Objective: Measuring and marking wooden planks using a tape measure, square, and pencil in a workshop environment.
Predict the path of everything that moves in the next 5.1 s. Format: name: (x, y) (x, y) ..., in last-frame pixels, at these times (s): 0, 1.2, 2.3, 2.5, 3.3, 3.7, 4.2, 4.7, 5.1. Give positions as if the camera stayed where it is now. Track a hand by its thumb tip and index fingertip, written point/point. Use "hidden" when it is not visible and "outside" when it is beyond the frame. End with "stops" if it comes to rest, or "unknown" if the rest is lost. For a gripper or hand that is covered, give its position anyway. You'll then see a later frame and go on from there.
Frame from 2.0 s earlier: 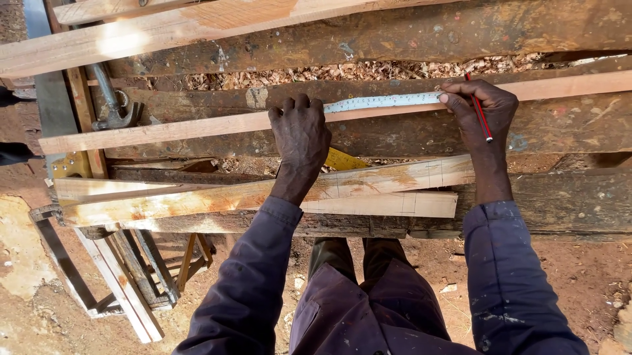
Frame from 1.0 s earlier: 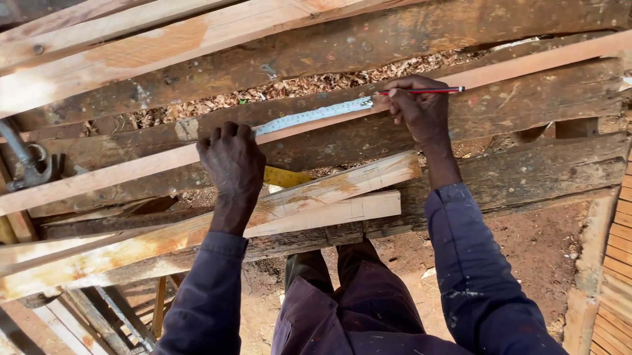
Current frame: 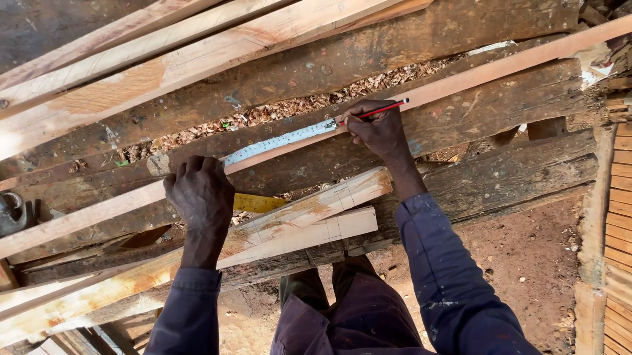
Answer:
tape measure: (276, 142) (262, 136) (310, 154) (310, 156) (305, 152) stops
red pencil: (376, 111) (402, 121) (398, 149) (402, 147) (387, 147) (384, 146) (388, 148) stops
long thin wooden strip: (286, 148) (314, 130) (286, 163) stops
left hand: (219, 167)/(216, 170) (217, 169)/(217, 169) (252, 173)/(253, 176) (250, 174)/(252, 176) (249, 173)/(248, 174) stops
right hand: (346, 123)/(343, 117) (389, 121)/(386, 109) (364, 139)/(368, 124) (367, 138)/(371, 125) (361, 136)/(363, 131) stops

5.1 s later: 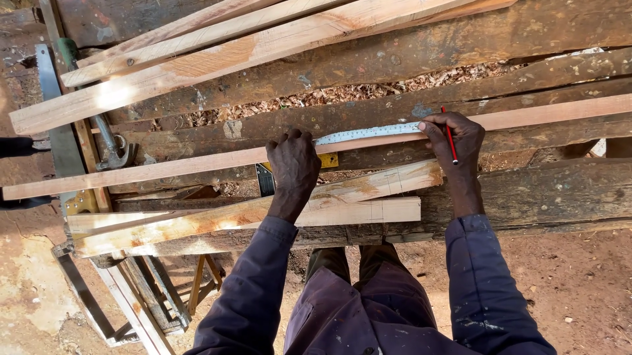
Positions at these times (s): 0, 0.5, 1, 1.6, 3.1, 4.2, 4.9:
tape measure: (365, 133) (366, 131) (362, 133) (362, 134) (358, 132) (390, 124) (444, 117)
red pencil: (449, 137) (461, 135) (493, 117) (472, 119) (499, 136) (484, 142) (549, 120)
left hand: (310, 146)/(307, 145) (310, 146)/(308, 145) (310, 145)/(309, 144) (313, 144)/(308, 146) (311, 144)/(307, 144) (331, 145)/(330, 146) (379, 128)/(378, 126)
right hand: (420, 125)/(425, 120) (431, 116)/(435, 112) (471, 110)/(454, 108) (441, 127)/(437, 121) (481, 114)/(489, 98) (449, 123)/(460, 110) (512, 105)/(519, 98)

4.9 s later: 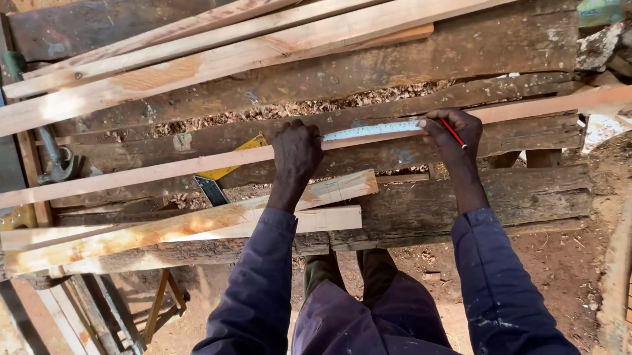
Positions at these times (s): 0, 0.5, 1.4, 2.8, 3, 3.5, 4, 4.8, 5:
tape measure: (369, 130) (374, 127) (375, 127) (374, 130) (372, 130) (373, 129) (371, 127) (353, 105) (380, 112)
red pencil: (452, 132) (458, 135) (457, 136) (472, 121) (469, 122) (468, 122) (498, 145) (483, 200) (507, 182)
left hand: (316, 141)/(315, 140) (320, 143)/(320, 142) (318, 142)/(319, 141) (321, 144)/(317, 143) (322, 144)/(317, 144) (323, 141)/(318, 143) (321, 140)/(317, 143) (309, 135)/(308, 132) (328, 141)/(328, 135)
right hand: (422, 120)/(428, 113) (427, 117)/(435, 111) (428, 116)/(435, 111) (439, 121)/(436, 116) (439, 119)/(435, 115) (437, 122)/(434, 119) (464, 135)/(458, 138) (454, 178)/(441, 173) (483, 157)/(478, 154)

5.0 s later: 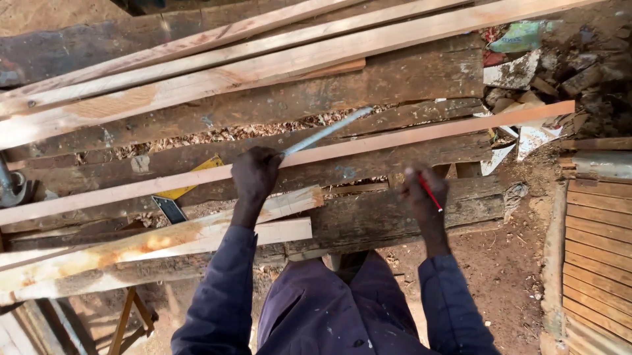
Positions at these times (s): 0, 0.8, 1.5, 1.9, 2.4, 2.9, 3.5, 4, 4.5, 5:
tape measure: (324, 132) (225, 199) (5, 302) outside outside outside outside outside outside (82, 168)
red pencil: (429, 190) (247, 165) outside outside outside (17, 224) (90, 204) (162, 198) (152, 202) (149, 204)
left hand: (280, 158)/(279, 153) (233, 248)/(239, 251) (29, 306)/(32, 301) outside outside outside outside outside outside (69, 216)/(75, 217)
right hand: (409, 170)/(406, 167) (255, 194)/(282, 196) outside outside (13, 246)/(28, 255) (30, 242)/(46, 255) (100, 221)/(109, 242) (169, 216)/(170, 234) (154, 224)/(160, 234) (154, 223)/(158, 235)

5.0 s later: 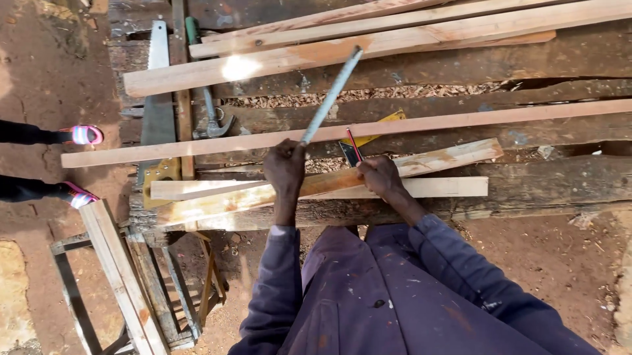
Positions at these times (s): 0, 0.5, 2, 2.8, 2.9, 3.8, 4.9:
tape measure: (329, 101) (378, 104) (391, 120) (391, 118) (398, 112) (604, 97) (584, 102)
red pencil: (354, 147) (358, 149) (435, 136) (505, 136) (511, 135) outside (608, 83)
left hand: (304, 145)/(305, 148) (357, 143)/(357, 144) (360, 151)/(363, 149) (364, 148)/(364, 144) (374, 148)/(370, 143) (553, 107)/(544, 108) (547, 111)/(544, 108)
right hand: (357, 166)/(356, 178) (365, 162)/(358, 174) (439, 153)/(429, 163) (502, 153)/(491, 162) (508, 150)/(496, 159) outside (617, 99)/(618, 96)

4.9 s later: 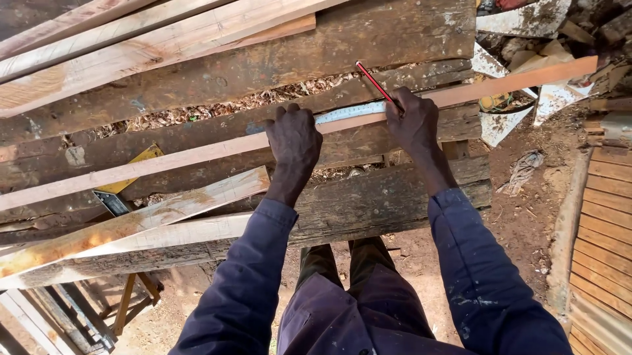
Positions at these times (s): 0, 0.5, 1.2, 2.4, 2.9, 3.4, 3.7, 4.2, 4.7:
tape measure: (350, 112) (366, 109) (364, 109) (371, 103) (458, 93) (464, 88) (465, 88) stops
red pencil: (376, 85) (470, 49) (470, 94) (563, 129) (561, 85) (558, 82) stops
left hand: (306, 131)/(307, 125) (305, 130)/(304, 128) (309, 125)/(305, 127) (315, 121)/(314, 126) (395, 108)/(394, 108) (405, 104)/(402, 104) (405, 104)/(403, 106) (410, 107)/(410, 106) (403, 113)/(405, 107)
right hand: (390, 104)/(390, 101) (467, 82)/(462, 91) (435, 99)/(432, 96) (541, 101)/(532, 92) (521, 75)/(527, 69) (520, 71)/(527, 71) (523, 74)/(528, 74) (523, 69)/(527, 72) (524, 70)/(524, 68)

